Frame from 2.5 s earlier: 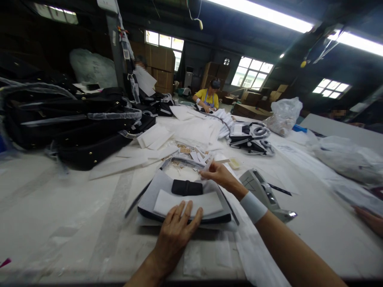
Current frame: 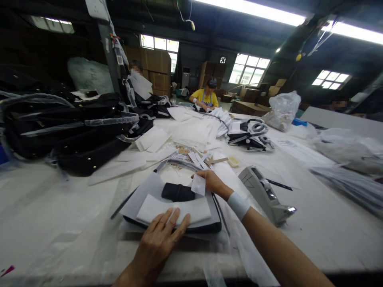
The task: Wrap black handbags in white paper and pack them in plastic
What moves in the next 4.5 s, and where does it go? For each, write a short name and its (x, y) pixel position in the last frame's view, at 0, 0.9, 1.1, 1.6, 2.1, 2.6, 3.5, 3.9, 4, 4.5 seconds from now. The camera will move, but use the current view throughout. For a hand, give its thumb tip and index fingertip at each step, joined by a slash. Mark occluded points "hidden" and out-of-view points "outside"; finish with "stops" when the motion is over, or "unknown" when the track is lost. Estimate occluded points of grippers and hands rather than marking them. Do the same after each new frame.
translucent white paper strip: (199, 185) (201, 193) (202, 194) (202, 208) (203, 214) (202, 209) (201, 205) (200, 209) (200, 204) (199, 204)
left hand: (176, 231)/(190, 217) (193, 231)/(192, 216) (195, 229)/(194, 218) (187, 225)/(204, 212) (187, 223)/(203, 213) (189, 224)/(200, 211) (188, 225)/(199, 214) (194, 229)/(200, 223) (196, 231)/(198, 223) (195, 227)/(200, 221)
right hand: (196, 183)/(192, 181) (201, 222)/(190, 209) (199, 224)/(190, 208) (203, 236)/(200, 219) (220, 273)/(210, 272) outside (209, 229)/(200, 227) (206, 234)/(200, 231) (203, 233)/(200, 232) (206, 238)/(201, 233)

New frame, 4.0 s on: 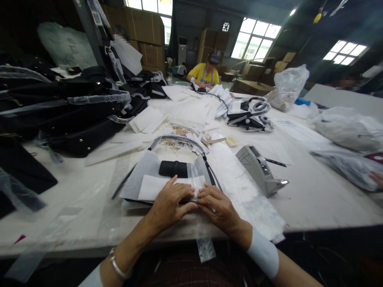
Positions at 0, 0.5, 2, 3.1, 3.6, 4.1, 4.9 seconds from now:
left hand: (192, 203)/(194, 196) (192, 200)/(196, 195) (190, 189)/(190, 196) (192, 201)/(198, 195) stops
right hand: (199, 205)/(196, 204) (202, 209)/(197, 204) (195, 185)/(197, 189) (277, 165)/(278, 173) (276, 169)/(276, 174) (286, 198)/(290, 205) (194, 186)/(192, 179)

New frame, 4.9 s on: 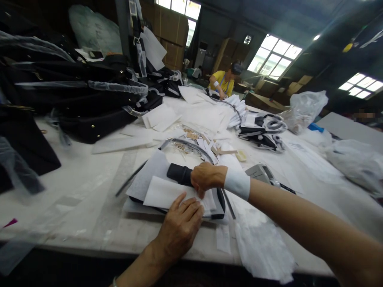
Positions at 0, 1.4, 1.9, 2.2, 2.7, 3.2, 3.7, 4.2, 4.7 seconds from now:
black handbag with white paper padding: (174, 187) (183, 184) (192, 191) (193, 190) (195, 192) (195, 189) (195, 184) (191, 186) (187, 181)
translucent white paper strip: (206, 198) (220, 192) (220, 192) (220, 192) (220, 192) (220, 192) (220, 192) (210, 182) (203, 174)
left hand: (200, 216)/(207, 210) (156, 205)/(165, 188) (178, 226)/(177, 208) (171, 216)/(177, 213) (166, 228)/(177, 218) (165, 223)/(176, 209) (165, 215)/(180, 199) (153, 204)/(159, 191) (145, 201)/(147, 188)
right hand: (202, 198)/(201, 190) (195, 211)/(186, 192) (190, 216)/(177, 202) (189, 216)/(176, 201) (182, 221)/(174, 206) (180, 218)/(175, 200) (178, 202)/(174, 191) (187, 247)/(175, 239) (222, 212)/(221, 212)

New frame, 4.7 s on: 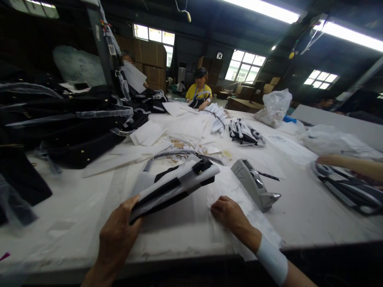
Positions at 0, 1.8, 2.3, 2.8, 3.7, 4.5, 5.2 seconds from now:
black handbag with white paper padding: (174, 186) (172, 176) (157, 174) (184, 196) (181, 198) (176, 200) (184, 194)
translucent white paper strip: (189, 177) (182, 167) (166, 164) (210, 194) hidden hidden (212, 191)
translucent white paper strip: (213, 203) hidden (170, 244) (226, 179) hidden (161, 182) (166, 191)
left hand: (136, 210)/(137, 198) (132, 222)/(129, 202) (131, 208)/(122, 197) (156, 214)/(166, 203) (151, 227)/(164, 213) (159, 221)/(169, 209) (158, 220)/(163, 204)
right hand: (213, 210)/(212, 211) (175, 196)/(173, 188) (160, 201)/(159, 184) (237, 175)/(234, 172) unknown

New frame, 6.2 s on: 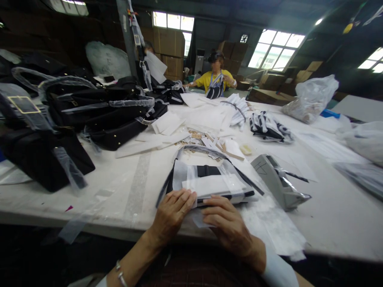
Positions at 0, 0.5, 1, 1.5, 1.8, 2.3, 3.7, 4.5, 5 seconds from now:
translucent white paper strip: (192, 182) (195, 185) (193, 185) (194, 195) (193, 185) (193, 183) (197, 177) (192, 180) (187, 185)
left hand: (188, 207)/(197, 196) (186, 208)/(192, 195) (195, 202)/(196, 202) (194, 206)/(199, 203) (193, 211)/(197, 207) (187, 192)/(187, 180) (203, 206)/(203, 193) (198, 203)/(203, 194) (196, 203)/(202, 194)
right hand: (208, 224)/(201, 226) (207, 216)/(199, 217) (208, 221)/(200, 223) (209, 235)/(201, 240) (199, 197)/(201, 204) (196, 185)/(199, 188) (298, 181)/(296, 187) (306, 214)/(313, 221) (198, 186)/(197, 187)

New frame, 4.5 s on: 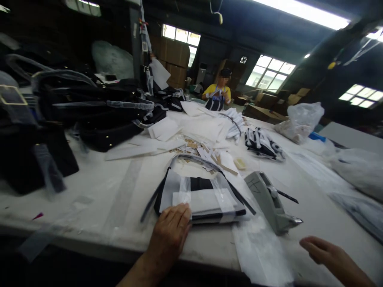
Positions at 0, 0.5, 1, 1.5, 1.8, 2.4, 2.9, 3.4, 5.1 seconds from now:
black handbag with white paper padding: (199, 198) (196, 201) (196, 196) (198, 197) (196, 202) (193, 205) (193, 208) (191, 207) hidden
translucent white paper strip: (184, 193) (177, 197) (177, 194) (183, 190) (180, 191) stops
left hand: (188, 219)/(194, 209) (187, 219)/(194, 209) (186, 218)/(192, 207) (197, 223)/(191, 200) (189, 226)/(186, 199) (186, 228)/(188, 197) (189, 236)/(192, 203) (193, 245)/(193, 210) (177, 150)/(173, 152)
right hand: (298, 237)/(304, 245) (190, 199)/(189, 201) (183, 187)/(177, 175) (232, 183)/(231, 182) (232, 200)/(230, 195) (213, 231)/(215, 198) (203, 240)/(211, 218) (196, 239)/(192, 209) unknown

